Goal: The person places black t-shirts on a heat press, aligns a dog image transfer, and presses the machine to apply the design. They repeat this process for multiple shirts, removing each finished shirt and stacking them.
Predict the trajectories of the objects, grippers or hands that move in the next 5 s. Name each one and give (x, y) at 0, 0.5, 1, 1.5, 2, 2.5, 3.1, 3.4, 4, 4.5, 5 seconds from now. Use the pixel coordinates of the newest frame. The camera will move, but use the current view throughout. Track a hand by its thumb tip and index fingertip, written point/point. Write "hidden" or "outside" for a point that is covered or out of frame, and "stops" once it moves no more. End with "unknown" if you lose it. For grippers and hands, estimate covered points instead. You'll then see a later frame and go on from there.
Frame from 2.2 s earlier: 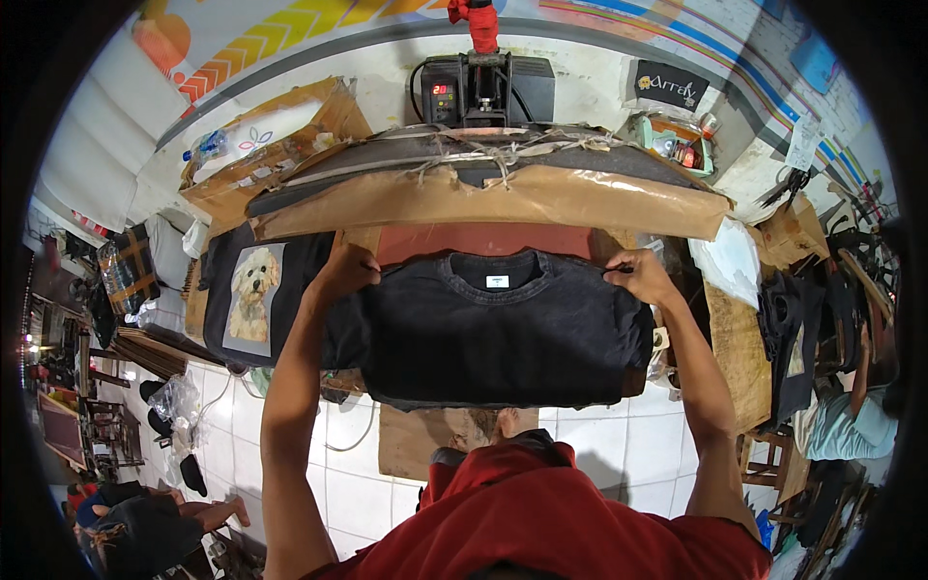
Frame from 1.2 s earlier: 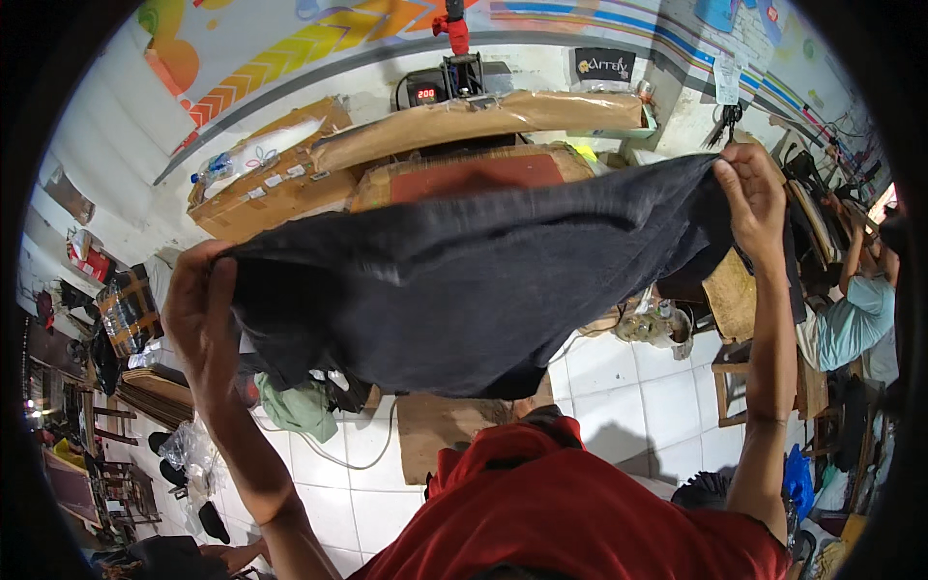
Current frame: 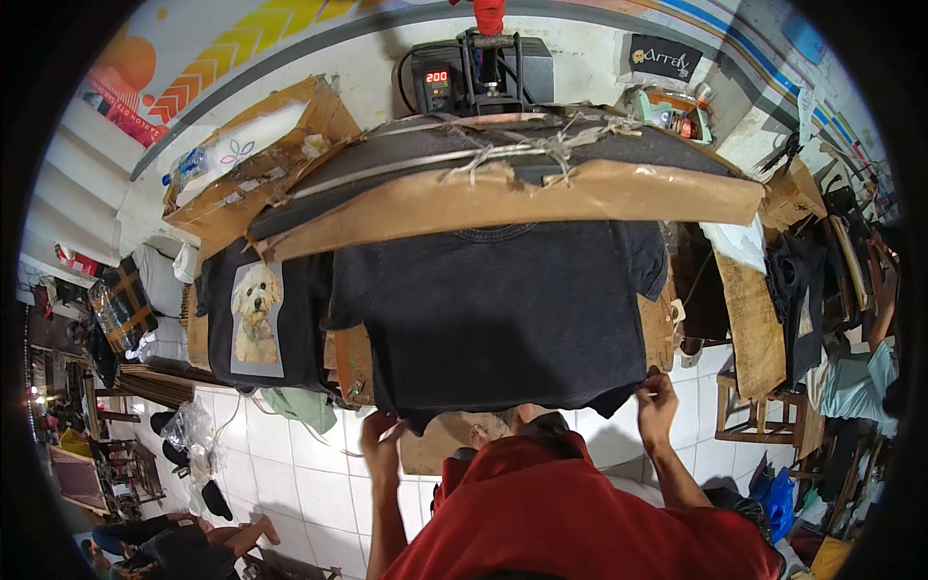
black t-shirt: (500, 312) (504, 336) (501, 310) (506, 311) (499, 308) (502, 307) (503, 316) stops
small dog face transfer sheet: hidden hidden hidden hidden hidden hidden hidden hidden (643, 277) (642, 279) (628, 298)
left hand: (395, 416)/(389, 408) (384, 422)/(374, 427) (447, 340)/(403, 313) (429, 237)/(394, 211) (443, 233)/(427, 210) (410, 226)/(398, 209) (432, 334)/(392, 293) (421, 375)/(383, 337) (415, 360)/(386, 338) (456, 375)/(428, 356) (612, 314)/(608, 301)
right hand: (636, 383)/(646, 381) (640, 397)/(650, 385) (571, 318)/(583, 291) (526, 234)/(538, 195) (539, 220)/(545, 205) (554, 211)/(553, 191) (566, 305)/(586, 261) (578, 326)/(596, 286) (649, 288)/(661, 286) (657, 286)/(661, 283) (619, 345)/(624, 333)

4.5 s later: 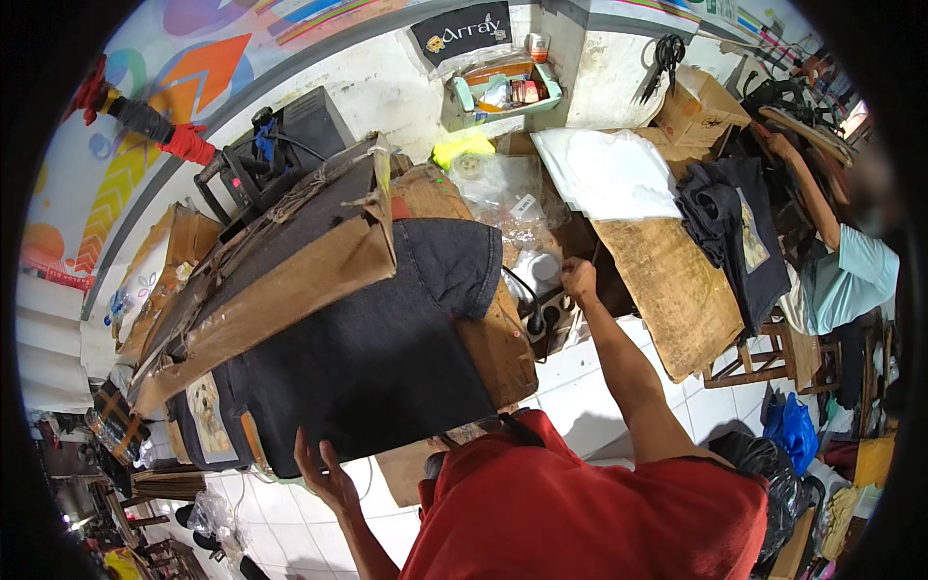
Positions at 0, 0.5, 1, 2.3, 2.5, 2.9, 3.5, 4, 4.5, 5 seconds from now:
small dog face transfer sheet: (538, 271) (438, 338) (383, 331) (378, 321) stops
left hand: (322, 442)/(301, 430) (425, 361)/(421, 347) (383, 351)/(358, 311) (386, 342)/(371, 285) (385, 342)/(371, 286) (386, 345)/(372, 287) (364, 334)/(350, 305) (365, 338)/(358, 324) stops
right hand: (557, 274)/(561, 267) (439, 391)/(435, 380) (415, 317)/(418, 305) (391, 331)/(397, 290) (386, 334)/(403, 276) (390, 334)/(410, 276) (414, 320)/(415, 307) (416, 317)/(414, 306) stops

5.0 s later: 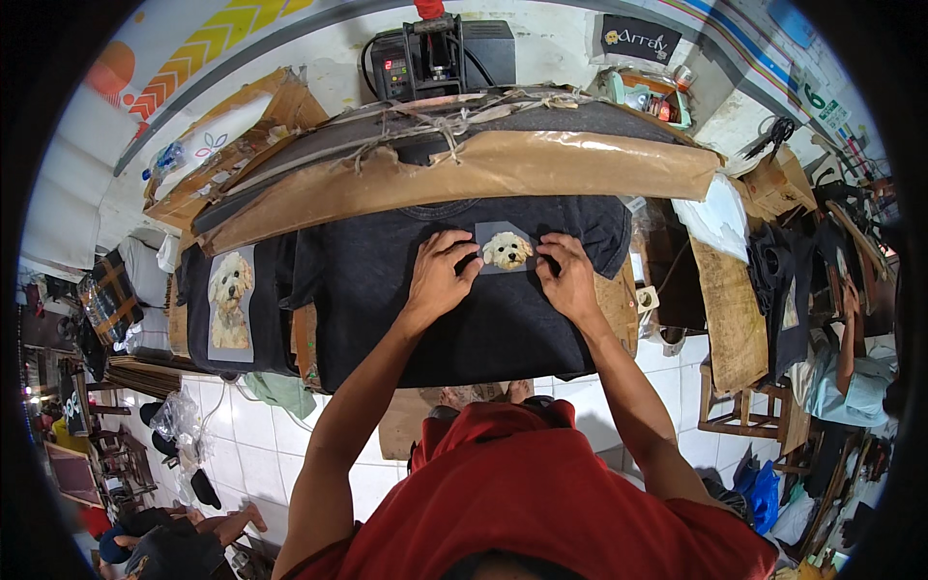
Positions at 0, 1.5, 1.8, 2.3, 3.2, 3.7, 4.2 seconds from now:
heat press upper platen with lever handle: (450, 149) (408, 224) (425, 249) (444, 238) (444, 235) (426, 237) (415, 239)
left hand: (477, 262)/(474, 248) (283, 377)/(262, 351) (492, 434)/(437, 324) (500, 398)/(487, 361) (499, 395)/(479, 358) (493, 380)/(465, 348) (494, 379)/(467, 348)

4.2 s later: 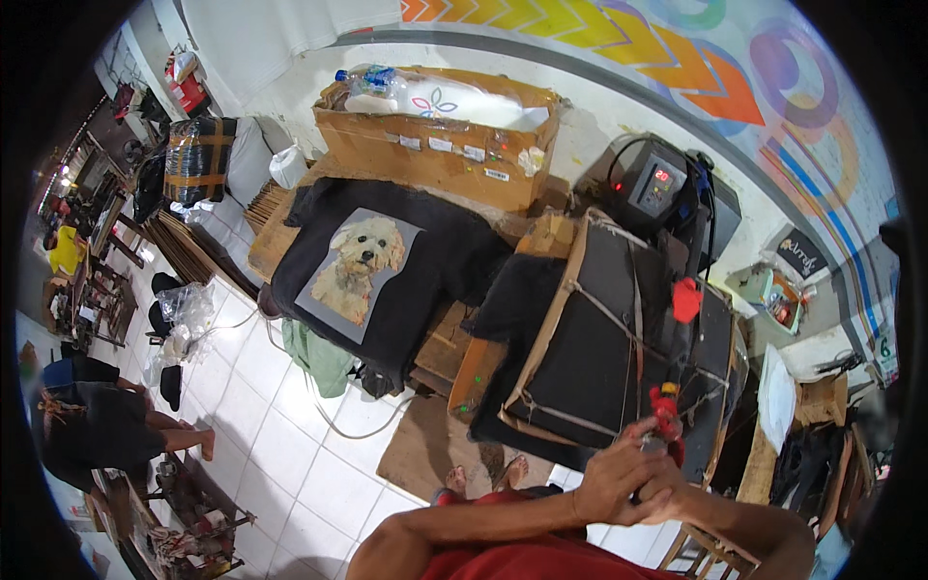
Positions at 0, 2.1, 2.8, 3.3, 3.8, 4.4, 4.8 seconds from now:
black t-shirt: (519, 336) (581, 386) (649, 434) (754, 565) (722, 532) (604, 469) (597, 385)
heat press upper platen with lever handle: (631, 348) (725, 318) stops
left hand: (664, 488)/(662, 461) (533, 242)/(530, 229) (604, 448)/(611, 410) (675, 493)/(714, 420) (609, 520)/(611, 503) (455, 420)/(434, 406) (550, 242)/(543, 228)
right hand: (616, 497)/(608, 473) (884, 393)/(883, 385) (722, 456)/(726, 440) outside/(803, 573) unknown

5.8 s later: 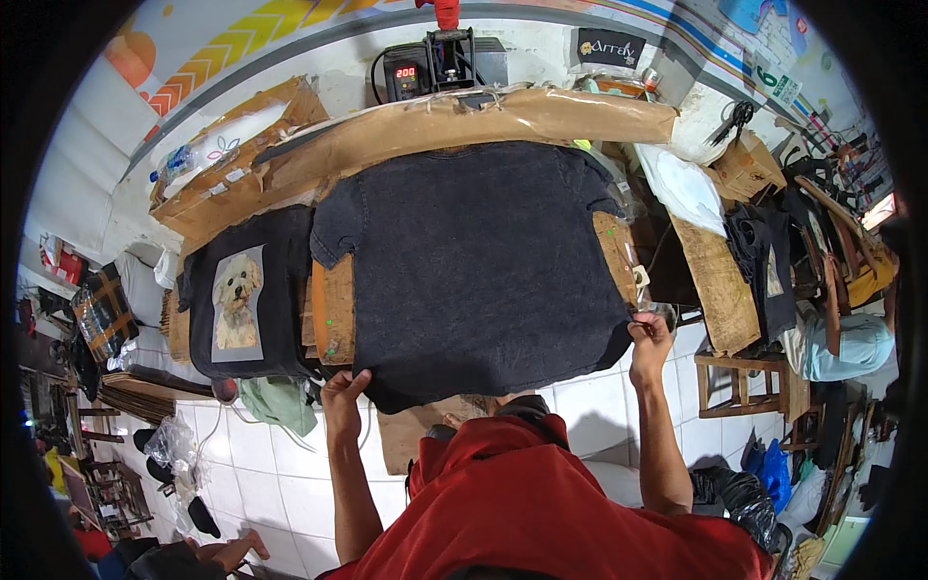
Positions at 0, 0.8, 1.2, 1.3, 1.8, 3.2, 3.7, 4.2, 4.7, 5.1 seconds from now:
large dog portrait transfer sheet: hidden hidden hidden hidden hidden (677, 183) (676, 187) (606, 238) (468, 275) (464, 259)
left hand: (370, 373)/(361, 386) (400, 253)/(368, 230) (350, 195)/(340, 184) (349, 193)/(339, 182) (463, 173)/(450, 156) (393, 310)/(361, 281) (384, 314)/(351, 286) (497, 287)/(454, 240) (441, 288)/(432, 271) (442, 286)/(419, 257)
right hand: (629, 325)/(634, 318) (556, 215)/(561, 193) (568, 171)/(574, 162) (570, 171)/(576, 161) (471, 183)/(470, 164) (661, 195)/(667, 194) (675, 199)/(674, 194) (637, 292)/(628, 285) (535, 260)/(538, 226) (459, 190)/(467, 170)

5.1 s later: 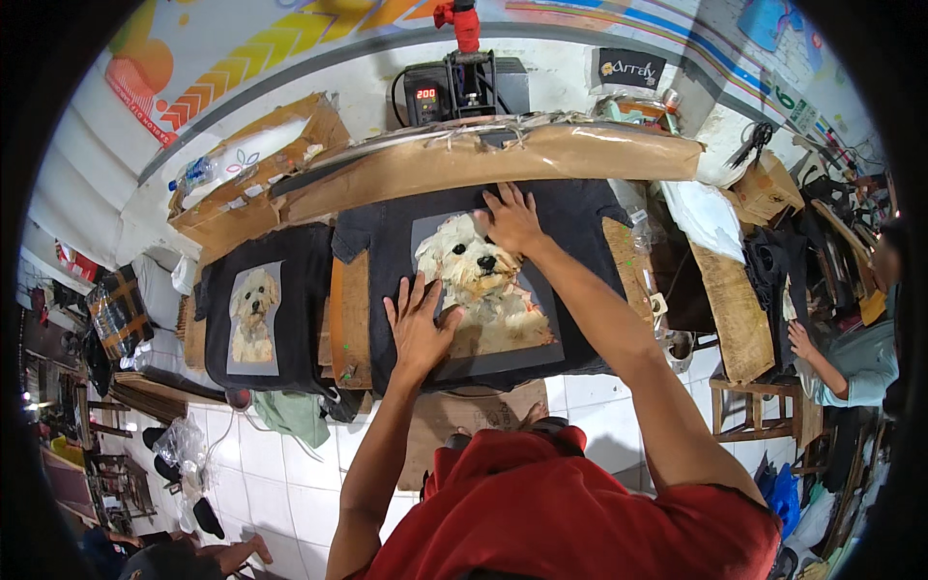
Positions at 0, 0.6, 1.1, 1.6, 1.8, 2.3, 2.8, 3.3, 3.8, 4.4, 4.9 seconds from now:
large dog portrait transfer sheet: (483, 287) (488, 282) (490, 264) (491, 260) stops
left hand: (460, 314)/(437, 284) (469, 303)/(444, 277) (467, 277)/(444, 251) (434, 297)/(429, 277) (437, 297)/(434, 278) (441, 299)/(437, 280) unknown
right hand: (479, 216)/(488, 195) (478, 203)/(481, 183) (536, 265)/(545, 240) (554, 287)/(558, 263) (553, 286)/(558, 263) (554, 286)/(558, 263) (560, 285)/(558, 263) (561, 284)/(557, 262) (561, 285)/(557, 263) (569, 282)/(560, 261) (768, 46)/(773, 32)

